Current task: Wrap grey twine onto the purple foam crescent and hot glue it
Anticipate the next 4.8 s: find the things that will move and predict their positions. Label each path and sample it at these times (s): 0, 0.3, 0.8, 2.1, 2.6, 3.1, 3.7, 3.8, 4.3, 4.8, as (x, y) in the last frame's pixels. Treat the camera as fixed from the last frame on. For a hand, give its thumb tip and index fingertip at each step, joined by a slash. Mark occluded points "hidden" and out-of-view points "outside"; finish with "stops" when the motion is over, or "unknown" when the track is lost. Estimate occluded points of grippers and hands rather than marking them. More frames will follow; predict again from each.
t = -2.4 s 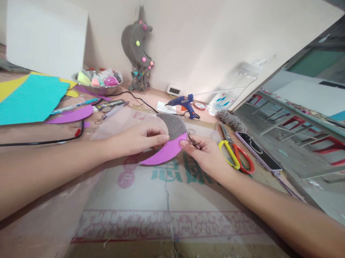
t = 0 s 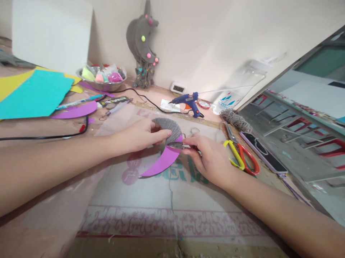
purple foam crescent partly wrapped in grey twine: (172, 145) (172, 146) (171, 146) (172, 146) (170, 147) (171, 147) (162, 151) (163, 152) (163, 156) (164, 155)
small metal thread snips: (182, 146) (182, 147) (182, 147) (182, 147) (180, 149) (180, 148) (177, 149) (176, 149) (170, 151) (170, 150)
left hand: (170, 133)/(159, 143) (170, 133)/(159, 144) (171, 134)/(159, 144) (171, 133)/(158, 144) (172, 135)/(159, 145) (172, 135)/(160, 145) (161, 135)/(155, 144) (161, 135)/(155, 144) (162, 139)/(151, 140) (162, 138)/(152, 140)
right hand: (184, 151)/(184, 143) (182, 151)/(183, 145) (183, 151)/(183, 145) (183, 151)/(181, 143) (180, 152)/(180, 146) (182, 152)/(181, 147) (179, 153)/(179, 146) (178, 153)/(177, 147) (177, 157)/(176, 151) (179, 156)/(177, 151)

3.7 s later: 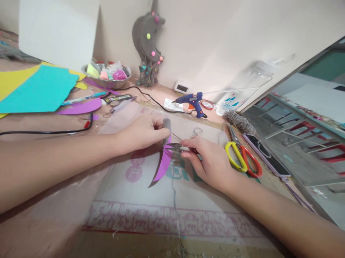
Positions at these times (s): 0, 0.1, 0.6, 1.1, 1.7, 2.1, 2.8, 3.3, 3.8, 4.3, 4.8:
purple foam crescent partly wrapped in grey twine: (166, 150) (166, 151) (166, 155) (167, 154) (173, 143) (177, 142) (180, 134) (176, 149) (176, 150) (175, 152) (174, 152)
small metal thread snips: (181, 148) (180, 148) (174, 150) (173, 149) (183, 174) (179, 179) (186, 154) (190, 139) (188, 143) (186, 145) (186, 145)
left hand: (165, 134)/(159, 143) (165, 134)/(159, 143) (166, 138)/(155, 138) (166, 137)/(156, 139) (173, 130)/(161, 141) (174, 126)/(162, 136) (175, 123)/(170, 126) (177, 135)/(179, 134) (176, 135)/(178, 134) (177, 136)/(176, 137) (176, 136)/(181, 134)
right hand: (183, 152)/(182, 146) (181, 152)/(181, 147) (180, 156)/(180, 150) (182, 156)/(181, 151) (181, 163)/(179, 155) (183, 164)/(175, 157) (207, 160)/(203, 136) (194, 142)/(186, 135) (190, 145)/(183, 139) (189, 147)/(183, 140) (188, 148)/(183, 142)

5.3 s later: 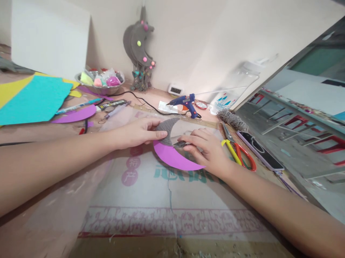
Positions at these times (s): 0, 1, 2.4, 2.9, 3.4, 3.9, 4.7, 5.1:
small metal thread snips: (181, 144) (180, 145) (180, 146) (183, 144) (182, 145) (182, 145) (182, 144) (187, 134)
right hand: (183, 147)/(179, 141) (183, 147)/(178, 142) (182, 148)/(178, 142) (183, 146)/(179, 142) (182, 148)/(177, 143) (183, 147)/(177, 143) (184, 147)/(179, 143) (187, 137)/(181, 132)

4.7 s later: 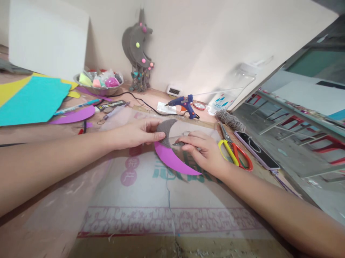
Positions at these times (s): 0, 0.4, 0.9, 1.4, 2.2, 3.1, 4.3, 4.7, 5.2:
purple foam crescent partly wrapped in grey twine: (165, 152) (167, 149) (167, 150) (168, 149) (171, 146) (175, 141) (171, 140) stops
small metal thread snips: (181, 144) (185, 134) (182, 137) (192, 132) (204, 138) (192, 144) (177, 143) stops
left hand: (169, 137)/(174, 136) (169, 134)/(171, 134) (169, 142)/(170, 137) (168, 139)/(173, 137) (168, 134)/(171, 134) (169, 142)/(161, 148) (167, 134)/(158, 143) stops
right hand: (182, 147)/(177, 143) (185, 137)/(180, 132) (183, 142)/(178, 136) (193, 133)/(185, 131) (189, 136)/(196, 138) (191, 144)/(182, 143) (179, 147)/(179, 142) (177, 148)/(179, 142) (176, 149)/(179, 144)

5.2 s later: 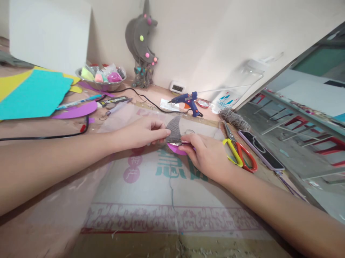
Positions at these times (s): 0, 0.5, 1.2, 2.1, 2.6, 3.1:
purple foam crescent partly wrapped in grey twine: (175, 138) (175, 138) (174, 137) (176, 136) (180, 131) (180, 131)
small metal thread snips: (179, 143) (180, 143) (178, 142) (186, 143) (197, 142) (200, 143)
left hand: (171, 132)/(162, 142) (171, 133)/(161, 143) (171, 132)/(161, 142) (171, 131)/(162, 141) (176, 130)/(164, 138) (169, 123)/(166, 130)
right hand: (179, 147)/(183, 142) (180, 147)/(183, 142) (178, 148)/(184, 142) (182, 148)/(186, 137) (197, 143)/(188, 142) (198, 143)/(190, 143)

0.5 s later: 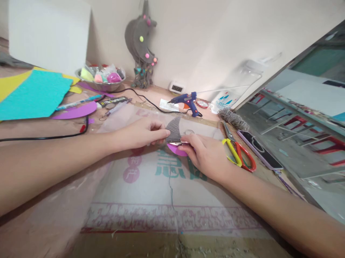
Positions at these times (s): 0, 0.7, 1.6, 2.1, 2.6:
purple foam crescent partly wrapped in grey twine: (174, 138) (173, 137) (175, 136) (179, 131) (179, 131)
small metal thread snips: (179, 143) (177, 142) (185, 143) (196, 142) (199, 143)
left hand: (170, 133)/(161, 143) (170, 132)/(161, 142) (171, 131)/(161, 141) (175, 130)/(164, 138) (169, 124)/(165, 130)
right hand: (180, 147)/(182, 142) (178, 148)/(183, 142) (181, 148)/(186, 137) (197, 143)/(187, 142) (198, 143)/(189, 143)

